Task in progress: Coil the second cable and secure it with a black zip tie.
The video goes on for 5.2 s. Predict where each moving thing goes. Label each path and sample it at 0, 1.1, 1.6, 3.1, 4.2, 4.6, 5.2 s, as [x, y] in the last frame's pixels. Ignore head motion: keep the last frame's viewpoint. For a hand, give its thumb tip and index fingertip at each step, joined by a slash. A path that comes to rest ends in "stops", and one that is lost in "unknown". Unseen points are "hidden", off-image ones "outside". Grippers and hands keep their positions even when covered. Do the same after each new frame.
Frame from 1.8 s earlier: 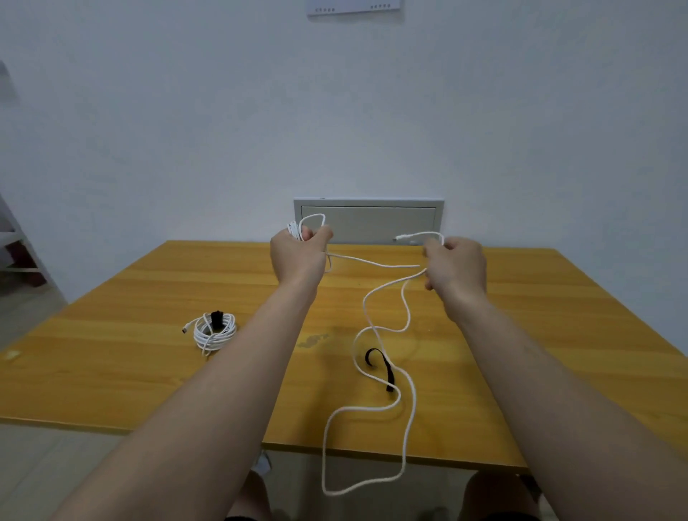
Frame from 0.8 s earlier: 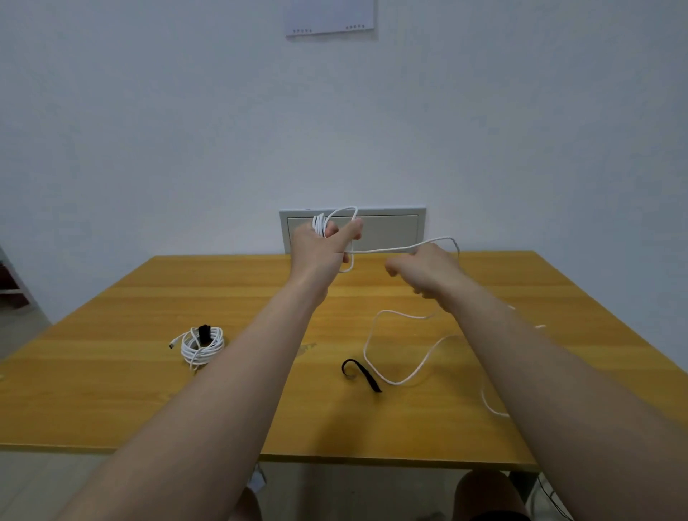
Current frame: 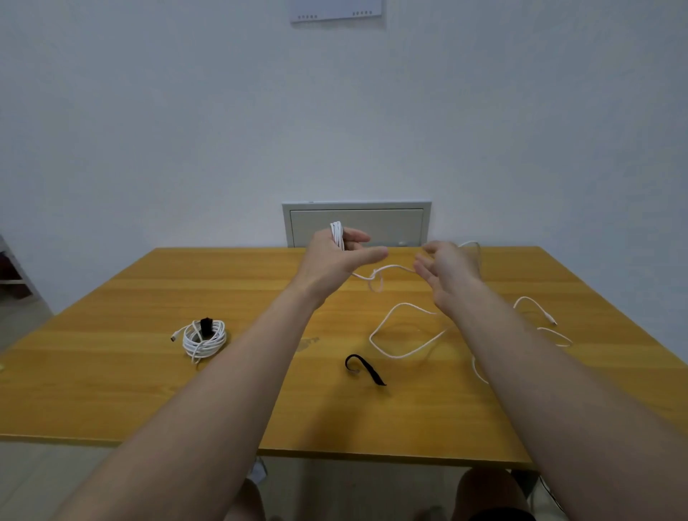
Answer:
long white charging cable: [360, 263] [351, 291] [346, 281] [310, 281] [338, 291] [333, 287] [326, 286]
left hand: [384, 253]/[368, 243] [354, 302]/[335, 314] [337, 253]/[324, 277] [306, 264]/[306, 253] [353, 302]/[341, 319] [339, 279]/[362, 275] [329, 278]/[346, 260]
right hand: [421, 248]/[421, 251] [427, 265]/[418, 273] [366, 242]/[352, 255] [328, 289]/[339, 297] [340, 281]/[354, 285] [350, 275]/[346, 276] [342, 278]/[337, 289]

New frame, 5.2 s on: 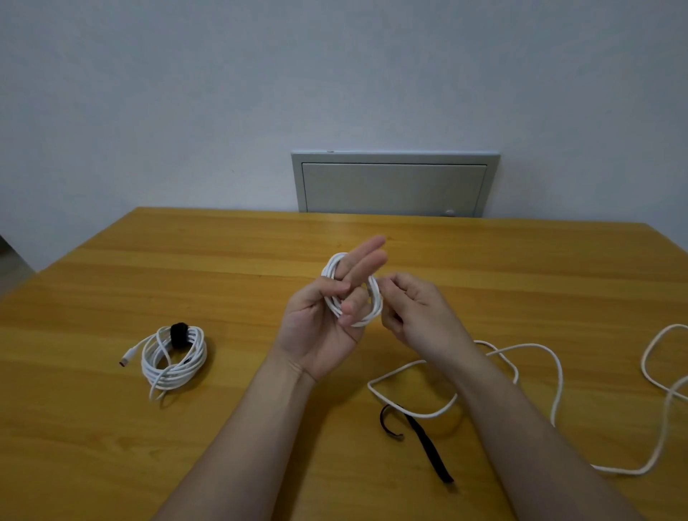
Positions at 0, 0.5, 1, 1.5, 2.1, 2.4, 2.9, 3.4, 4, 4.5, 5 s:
long white charging cable: [354, 292] [309, 278] [332, 267] [368, 304] [377, 305] [334, 286] [317, 282] [339, 269] [370, 303] [336, 291] [371, 311]
left hand: [360, 286]/[385, 250] [312, 253]/[310, 226] [355, 264]/[354, 271] [400, 321]/[360, 332] [383, 293]/[412, 289] [332, 261]/[357, 238] [300, 249]/[326, 232] [369, 270]/[377, 290] [392, 324]/[358, 333] [354, 289]/[340, 317] [367, 279]/[343, 306]
right hand: [379, 277]/[370, 296] [368, 290]/[372, 297] [359, 315]/[367, 324] [377, 304]/[400, 300] [388, 275]/[382, 291] [374, 295]/[376, 304] [364, 317]/[370, 321] [362, 331]/[354, 328] [410, 308]/[402, 303] [360, 318]/[349, 307] [382, 296]/[376, 297]

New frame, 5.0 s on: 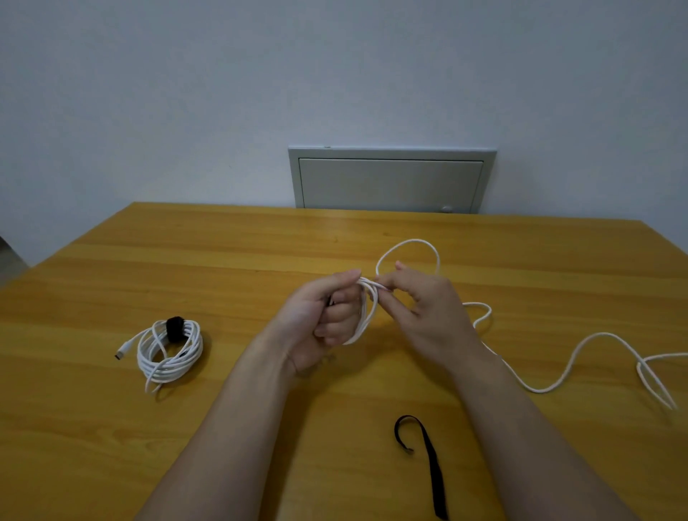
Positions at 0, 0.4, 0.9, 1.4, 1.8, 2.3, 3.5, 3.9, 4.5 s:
long white charging cable: [367, 304] [359, 294] [355, 307] [363, 304] [377, 297] [368, 304] [337, 261] [378, 302] [353, 282]
left hand: [363, 273]/[338, 299] [349, 258]/[345, 282] [361, 275]/[329, 305] [366, 268]/[367, 298] [367, 265]/[376, 284] [366, 267]/[350, 299] [358, 258]/[359, 286] [378, 272]/[366, 322] [333, 251]/[324, 280]
right hand: [377, 290]/[372, 291] [386, 271]/[390, 271] [367, 275]/[349, 289] [381, 264]/[370, 288] [387, 254]/[365, 279] [383, 264]/[389, 279] [360, 301]/[374, 312] [373, 278]/[392, 289] [374, 280]/[372, 286]

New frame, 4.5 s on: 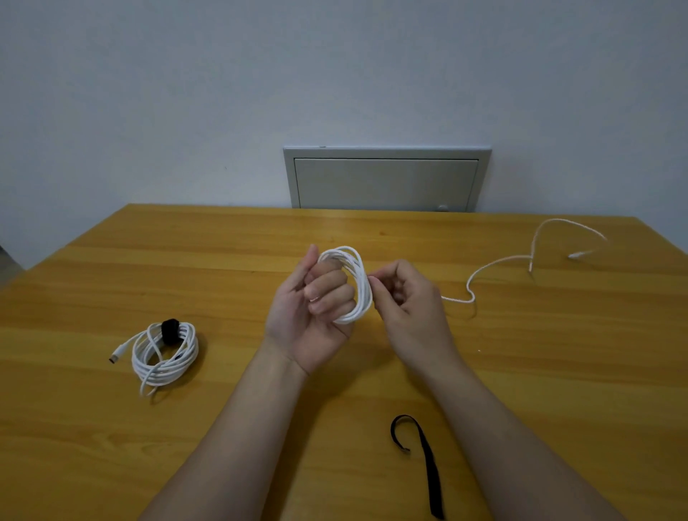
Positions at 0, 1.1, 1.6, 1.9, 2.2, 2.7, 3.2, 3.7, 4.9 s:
long white charging cable: [348, 283] [328, 260] [363, 296] [370, 304] [354, 285] [316, 272] [326, 260] [347, 273] [347, 284]
left hand: [327, 251]/[318, 280] [343, 260]/[344, 285] [380, 284]/[352, 324] [364, 272]/[335, 304] [335, 245]/[339, 275] [292, 241]/[307, 241] [347, 264]/[347, 253] [353, 261]/[352, 304] [339, 255]/[355, 259]
right hand: [369, 280]/[367, 286] [357, 289]/[365, 300] [367, 285]/[395, 298] [389, 273]/[400, 287] [382, 268]/[377, 291] [357, 283]/[359, 301] [361, 300]/[368, 309] [359, 284]/[367, 291] [381, 266]/[379, 287]

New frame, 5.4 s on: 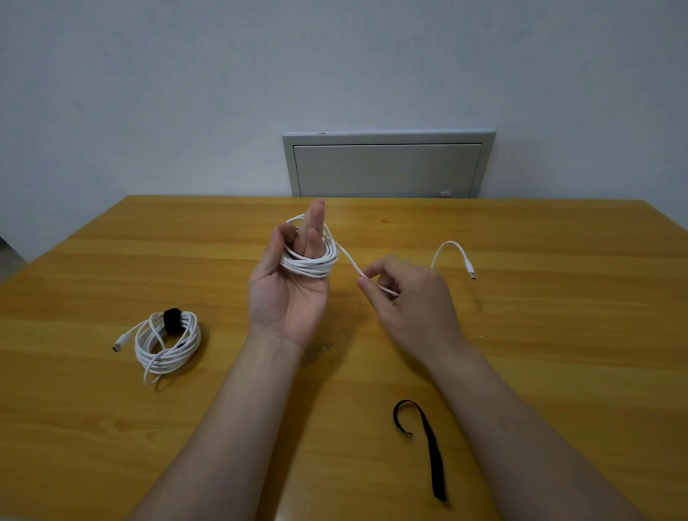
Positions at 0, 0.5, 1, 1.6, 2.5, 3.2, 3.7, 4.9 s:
long white charging cable: [311, 255] [307, 252] [345, 258] [341, 275] [357, 288] [370, 294] [364, 282] [347, 277]
left hand: [292, 230]/[304, 226] [313, 232]/[326, 224] [361, 263]/[371, 266] [326, 238]/[335, 265] [352, 249]/[327, 284] [366, 252]/[339, 292] [351, 241]/[348, 282] [362, 247]/[370, 270]
right hand: [359, 274]/[365, 279] [349, 282]/[359, 305] [358, 275]/[374, 284] [410, 259]/[405, 269] [384, 277]/[375, 277] [373, 281]/[376, 284] [376, 267]/[355, 265] [352, 272]/[375, 293]

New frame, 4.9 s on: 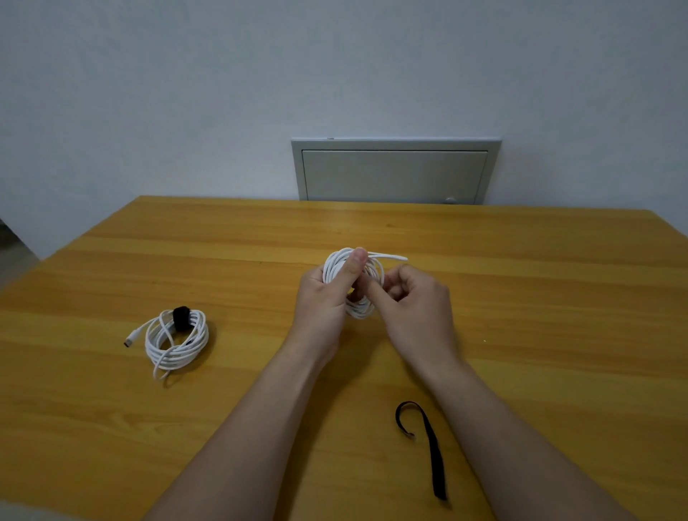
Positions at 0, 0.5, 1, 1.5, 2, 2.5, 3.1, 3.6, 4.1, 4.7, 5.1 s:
long white charging cable: [353, 279] [348, 273] [328, 271] [313, 267] [344, 266] [317, 264] [324, 262] [333, 261] [339, 263] [357, 270] [380, 264]
left hand: [368, 250]/[375, 274] [367, 253]/[370, 273] [327, 237]/[338, 256] [310, 238]/[324, 256] [355, 250]/[359, 263] [313, 236]/[328, 248] [302, 236]/[324, 243] [308, 233]/[340, 241] [322, 233]/[344, 256] [349, 244]/[332, 255] [360, 260]/[350, 273]
right hand: [358, 275]/[380, 296] [362, 273]/[366, 280] [356, 303]/[369, 315] [360, 280]/[375, 306] [362, 266]/[344, 280] [358, 333]/[345, 310] [373, 296]/[377, 295] [364, 290]/[356, 277] [353, 283]/[346, 278] [362, 287]/[360, 281] [385, 270]/[383, 268]

